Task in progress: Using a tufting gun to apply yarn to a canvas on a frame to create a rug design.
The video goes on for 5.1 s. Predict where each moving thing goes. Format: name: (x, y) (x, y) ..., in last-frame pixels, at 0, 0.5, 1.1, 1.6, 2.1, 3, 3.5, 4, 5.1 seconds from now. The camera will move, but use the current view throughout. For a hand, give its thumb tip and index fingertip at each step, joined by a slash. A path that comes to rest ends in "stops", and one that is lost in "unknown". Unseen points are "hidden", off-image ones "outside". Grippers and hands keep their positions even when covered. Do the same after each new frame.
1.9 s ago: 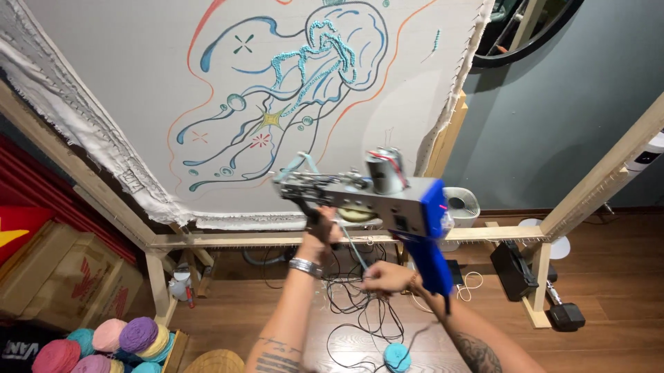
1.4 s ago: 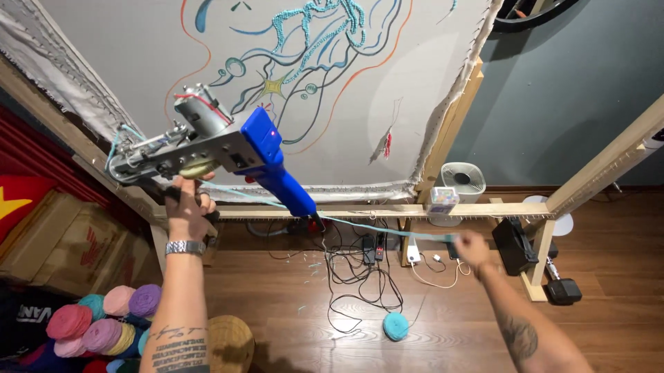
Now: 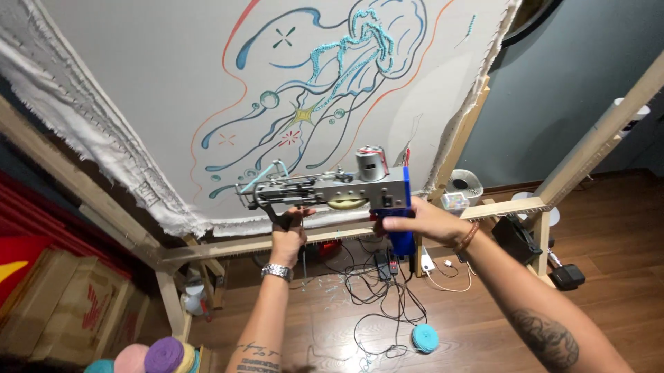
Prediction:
blue and silver tufting gun: (353, 195) (400, 193) (435, 164) (441, 155) (441, 152) (422, 170) (418, 172) (412, 169) (392, 156)
turquoise yarn strand: (304, 264) (335, 249) (364, 222) (371, 205) (375, 186) (366, 191) (366, 195) (362, 193) (338, 181)
left hand: (298, 212)/(303, 215) (336, 202)/(339, 205) (365, 178)/(372, 174) (377, 165)/(383, 167) (387, 146)/(390, 153) (382, 159)/(383, 159) (380, 162)/(380, 164) (372, 161)/(375, 162) (347, 151)/(353, 152)
right hand: (388, 221)/(378, 211) (415, 219)/(416, 222) (453, 187)/(443, 194) (458, 180)/(451, 185) (442, 187)/(443, 188) (422, 210)/(421, 207) (416, 211)/(413, 200) (412, 209)/(411, 203) (388, 194)/(384, 184)

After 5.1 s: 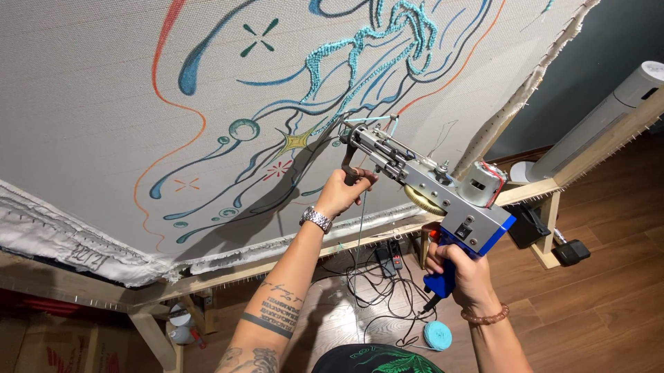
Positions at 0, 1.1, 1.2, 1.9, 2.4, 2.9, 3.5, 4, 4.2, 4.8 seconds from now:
blue and silver tufting gun: (438, 193) (434, 190) (434, 190) (411, 184) (390, 193) (396, 177) (393, 177) (392, 179) (393, 178) (400, 172)
turquoise yarn strand: (361, 223) (359, 224) (359, 223) (346, 211) (317, 196) (341, 193) (329, 183) (334, 182) stops
left hand: (368, 182)/(375, 180) (367, 180)/(370, 180) (367, 180)/(369, 180) (356, 163)/(348, 175) (331, 154)/(314, 165) (316, 139)/(310, 136) (320, 137)/(310, 133) (321, 136)/(309, 134) (321, 135)/(310, 135) (321, 132)/(312, 127)
right hand: (444, 251)/(437, 238) (441, 250)/(428, 231) (442, 249)/(427, 229) (402, 237)/(392, 213) (370, 229)/(370, 231) (367, 213)/(368, 200) (363, 217)/(362, 197) (365, 221)/(364, 206) (366, 221)/(364, 202) (367, 215)/(367, 200)

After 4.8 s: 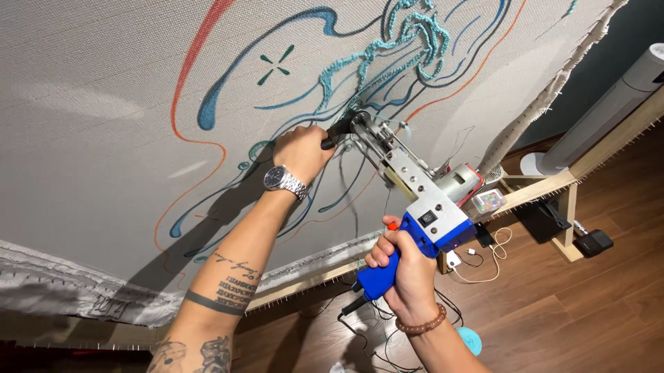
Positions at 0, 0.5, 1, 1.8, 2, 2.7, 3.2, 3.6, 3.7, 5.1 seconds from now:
blue and silver tufting gun: (417, 186) (422, 185) (429, 187) (428, 183) (432, 188) (430, 191) (441, 186) (443, 190) (442, 190) (433, 198)
turquoise yarn strand: (353, 202) (346, 201) (337, 201) (353, 199) (365, 200) (346, 200) (360, 202) (356, 202) (349, 201) (353, 204)
left hand: (330, 150)/(321, 146) (332, 149)/(320, 142) (333, 146)/(323, 138) (336, 152)/(325, 145) (341, 155)/(332, 150) (341, 154)/(332, 150) (343, 148)/(329, 144) (337, 141)/(333, 144) (336, 142)/(333, 145) (336, 133)/(334, 137)
right hand: (389, 236)/(387, 220) (396, 232)/(395, 218) (408, 226)/(407, 214) (404, 235)/(402, 217) (409, 236)/(402, 217) (408, 241)/(403, 221) (419, 225)/(418, 213) (429, 225)/(427, 211) stops

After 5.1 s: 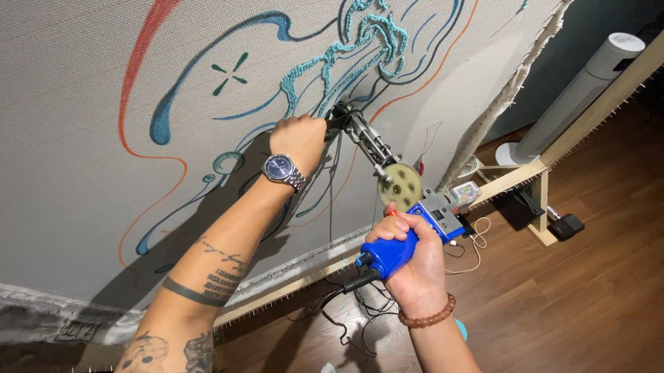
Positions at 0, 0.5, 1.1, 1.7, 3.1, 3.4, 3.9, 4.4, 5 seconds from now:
blue and silver tufting gun: (409, 191) (412, 190) (413, 186) (414, 186) (432, 177) (432, 178) (433, 176) stops
turquoise yarn strand: (331, 202) (342, 202) (344, 194) (347, 193) (353, 196) (338, 193) (364, 193) (351, 186) (359, 180)
left hand: (310, 132)/(309, 135) (319, 145)/(309, 145) (325, 145)/(314, 143) (326, 147)/(315, 143) (336, 136)/(323, 133) (337, 133)/(325, 132) (339, 136)/(326, 131) (341, 140)/(334, 135) (346, 140)/(336, 138)
right hand: (404, 214)/(400, 204) (395, 223)/(394, 211) (390, 233)/(386, 218) (395, 233)/(391, 217) (412, 211)/(409, 197) (421, 203)/(414, 189) (421, 202)/(415, 188) (415, 211)/(411, 196) (414, 218)/(410, 201)

